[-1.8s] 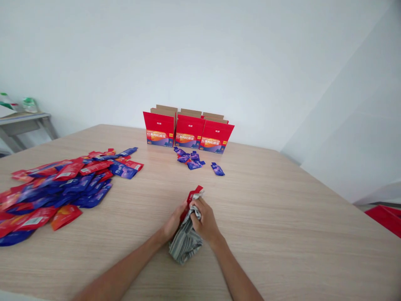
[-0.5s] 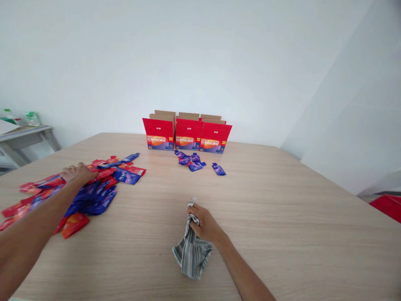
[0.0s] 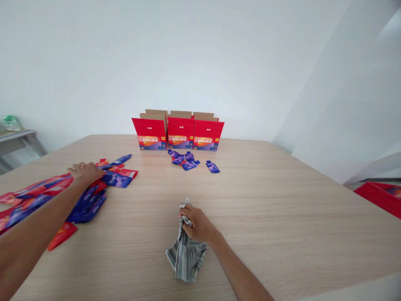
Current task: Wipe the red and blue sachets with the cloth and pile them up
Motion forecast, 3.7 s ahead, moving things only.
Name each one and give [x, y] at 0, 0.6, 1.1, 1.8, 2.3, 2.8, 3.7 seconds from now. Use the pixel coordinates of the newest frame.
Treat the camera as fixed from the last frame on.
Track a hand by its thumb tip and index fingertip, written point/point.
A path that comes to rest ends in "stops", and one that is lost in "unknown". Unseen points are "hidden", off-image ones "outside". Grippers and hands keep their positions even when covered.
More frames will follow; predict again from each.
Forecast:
grey striped cloth: [185, 253] [186, 250] [186, 251] [183, 250] [189, 250] [190, 263] [186, 256]
blue sachet: [190, 166] [193, 163] [191, 171] [191, 197] [195, 204] [190, 211] [182, 201]
left hand: [107, 167]/[97, 166] [187, 171]/[188, 164] [187, 177]/[186, 169] [183, 212]/[183, 214] [181, 203]/[193, 209] [182, 205]/[190, 212] [181, 205]/[184, 210]
right hand: [186, 225]/[180, 222] [181, 229]/[177, 226] [181, 228]/[177, 225] [183, 224]/[179, 221] [189, 224]/[185, 224] [188, 232]/[184, 232] [183, 226]/[178, 226]

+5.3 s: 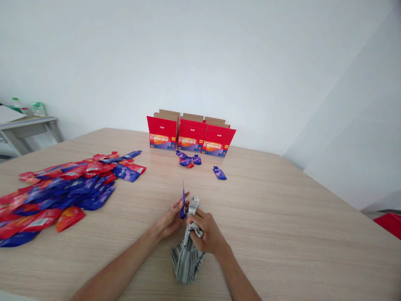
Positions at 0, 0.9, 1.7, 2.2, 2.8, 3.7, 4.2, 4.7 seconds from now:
grey striped cloth: [187, 253] [190, 246] [188, 264] [190, 263] [190, 258] [185, 241] stops
blue sachet: [184, 204] [193, 206] [192, 202] [193, 202] [193, 204] [132, 163] [83, 166] hidden
left hand: [185, 203]/[187, 195] [192, 207]/[195, 202] [188, 203]/[191, 198] [188, 204]/[192, 199] [189, 205]/[192, 198] [127, 161]/[129, 157] [87, 166]/[78, 162] [102, 162]/[97, 162]
right hand: [192, 231]/[187, 229] [193, 219]/[189, 217] [185, 229]/[181, 227] [188, 228]/[183, 227] [190, 225]/[185, 224] [195, 216]/[190, 213] stops

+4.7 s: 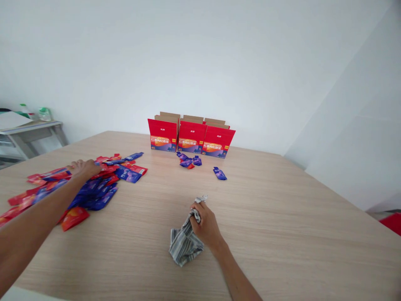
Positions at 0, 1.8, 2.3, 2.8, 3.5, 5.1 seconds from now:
grey striped cloth: [186, 241] [187, 243] [185, 246] [187, 263] [190, 237] [190, 263]
blue sachet: [187, 163] [173, 181] [183, 203] [181, 199] [195, 206] [188, 200]
left hand: [105, 164]/[101, 164] [179, 183]/[176, 180] [183, 194]/[188, 198] [177, 192]/[188, 195] [194, 210]/[199, 212] [187, 202]/[192, 205]
right hand: [194, 216]/[190, 213] [191, 217]/[187, 212] [191, 217]/[186, 216] [185, 230]/[181, 230] [197, 212]/[193, 212] [187, 227]/[183, 227]

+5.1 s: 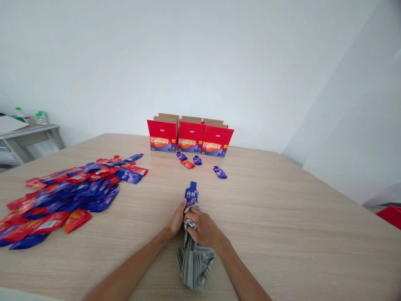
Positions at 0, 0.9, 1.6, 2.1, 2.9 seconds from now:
grey striped cloth: [195, 260] [193, 233] [194, 233] [192, 244] [194, 236]
blue sachet: [191, 197] [190, 202] [198, 206] stops
left hand: [190, 201]/[194, 204] [191, 199]/[194, 197] [199, 207]/[204, 207] [194, 202]/[200, 202] [196, 204]/[203, 204]
right hand: [191, 225]/[187, 225] [200, 213]/[197, 214] [201, 209]/[198, 208] [196, 216]/[192, 215] [201, 211]/[197, 210]

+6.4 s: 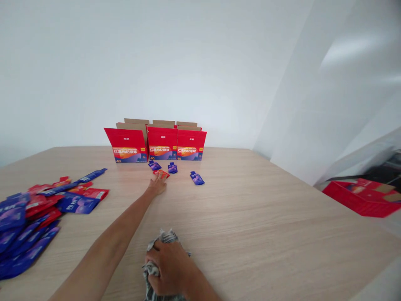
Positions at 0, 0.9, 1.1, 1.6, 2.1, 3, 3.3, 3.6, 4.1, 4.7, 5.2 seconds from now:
grey striped cloth: [157, 273] [160, 280] [160, 293] outside [168, 299] [170, 279] [169, 273] [169, 296] [168, 282] outside [156, 289]
red sachet: [162, 174] [160, 212] [166, 226] [160, 229] [159, 230] [162, 240] [161, 239] [159, 238] [161, 239] [157, 235] [155, 229]
left hand: [164, 184]/[167, 176] [160, 209]/[163, 201] [162, 228]/[164, 226] [161, 234]/[165, 225] [161, 233]/[163, 225] [167, 231]/[170, 225] [167, 230]/[170, 224] [164, 230]/[166, 226] [167, 229]/[169, 226] [162, 227]/[165, 228] [164, 223]/[166, 219]
right hand: [147, 278]/[146, 267] [165, 244]/[160, 241] [163, 251]/[157, 249] [163, 256]/[158, 257] [165, 254]/[160, 255] [173, 240]/[167, 241] [176, 235]/[169, 235] [169, 249]/[162, 251] [172, 241]/[166, 242] [168, 255]/[166, 258] [166, 257]/[162, 260]

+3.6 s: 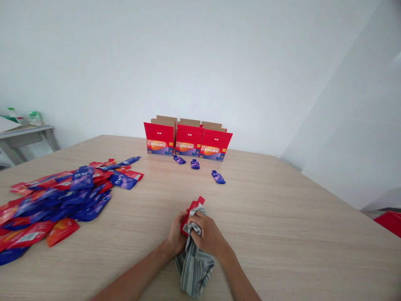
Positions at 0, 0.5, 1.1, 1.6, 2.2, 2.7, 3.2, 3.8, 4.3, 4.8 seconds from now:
grey striped cloth: [195, 265] [194, 254] [183, 263] [187, 253] [190, 249] [192, 248] [190, 251] [190, 278] [190, 276] [189, 270]
red sachet: [191, 216] [192, 217] [188, 214] [187, 208] [193, 215] [194, 215] [193, 215] [169, 188] [149, 189] [131, 191]
left hand: [191, 213]/[192, 210] [193, 213]/[195, 211] [188, 211]/[191, 212] [191, 207]/[193, 205] [196, 213]/[202, 216] [197, 215]/[203, 216] [195, 214]/[199, 214] [171, 190]/[170, 180] [133, 181]/[129, 175] [175, 187]/[180, 178]
right hand: [195, 229]/[189, 229] [197, 223]/[193, 223] [198, 231]/[196, 233] [195, 233]/[192, 234] [198, 219]/[194, 216] [199, 218]/[195, 217] [197, 221]/[192, 219] [185, 243]/[179, 243] [183, 243]/[178, 240] [182, 245]/[178, 241]

